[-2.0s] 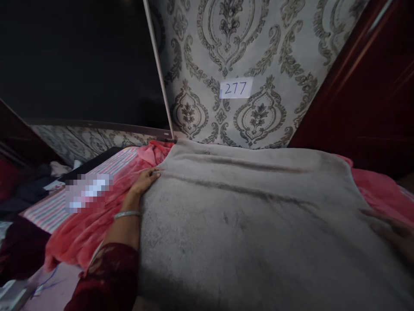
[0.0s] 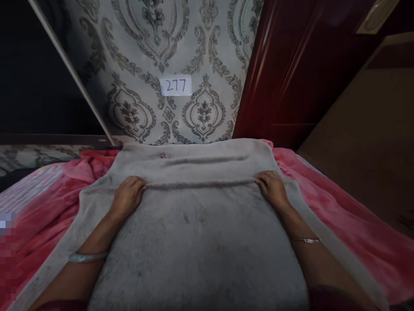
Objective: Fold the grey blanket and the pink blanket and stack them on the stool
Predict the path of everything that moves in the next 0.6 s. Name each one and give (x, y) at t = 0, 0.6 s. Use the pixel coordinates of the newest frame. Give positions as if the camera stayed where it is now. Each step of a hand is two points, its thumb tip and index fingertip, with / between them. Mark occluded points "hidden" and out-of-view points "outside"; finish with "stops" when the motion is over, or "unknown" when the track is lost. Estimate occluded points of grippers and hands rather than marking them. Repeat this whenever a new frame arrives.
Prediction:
left hand: (146, 186)/(147, 188) (132, 191)/(130, 192)

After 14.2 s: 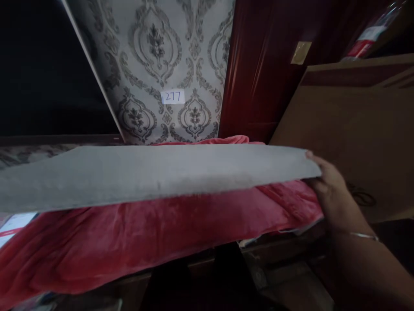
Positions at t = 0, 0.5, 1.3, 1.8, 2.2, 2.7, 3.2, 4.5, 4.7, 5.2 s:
grey blanket: (165, 171) (179, 197) (176, 200) (177, 203) (176, 198) (172, 200) (160, 194) (171, 182) stops
right hand: (299, 156)/(301, 158) (275, 198)/(275, 200) (249, 169)/(252, 166) (223, 164)/(222, 159) (222, 159)/(222, 160) (228, 161)/(227, 161) (248, 161)/(249, 164) (272, 183)/(272, 187) (275, 187)/(270, 189) (263, 178)/(263, 180)

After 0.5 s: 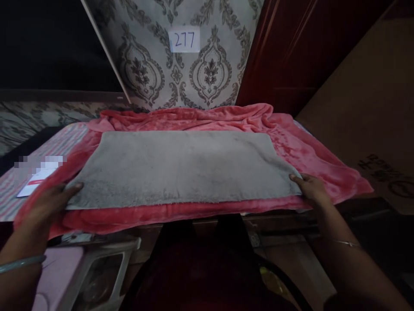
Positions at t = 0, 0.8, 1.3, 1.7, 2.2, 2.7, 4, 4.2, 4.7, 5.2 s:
grey blanket: (186, 166) (183, 168) (184, 172) (183, 166) (179, 168) (166, 161) (178, 150) stops
right hand: (289, 175)/(288, 178) (265, 143)/(269, 140) (236, 136)/(235, 130) (235, 130)/(235, 132) (241, 133)/(241, 133) (265, 134)/(266, 137) (290, 160)/(289, 164) (292, 164)/(286, 166) (280, 154)/(279, 156) (275, 147)/(277, 154)

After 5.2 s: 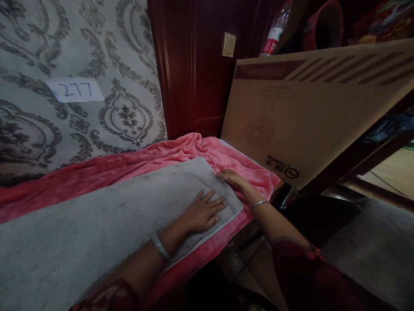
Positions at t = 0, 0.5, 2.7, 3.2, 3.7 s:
grey blanket: (103, 226) (101, 232) (139, 230) (125, 244) (122, 242)
left hand: (218, 221)/(228, 208) (217, 214)/(217, 200) unknown
right hand: (214, 175)/(218, 180) (214, 175)/(211, 171) (188, 185)/(187, 177) (190, 179)/(192, 173) (165, 190)/(162, 180)

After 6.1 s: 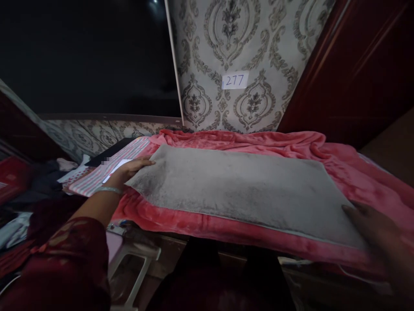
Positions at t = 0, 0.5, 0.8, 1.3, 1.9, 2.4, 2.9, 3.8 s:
grey blanket: (236, 187) (266, 189) (265, 185) (258, 187) stops
left hand: (159, 163)/(162, 161) (244, 169)/(250, 161) (231, 162)/(229, 158) (203, 164)/(201, 159) (207, 168)/(203, 159) (209, 169)/(204, 159) (211, 170)/(205, 157) (213, 158)/(211, 149)

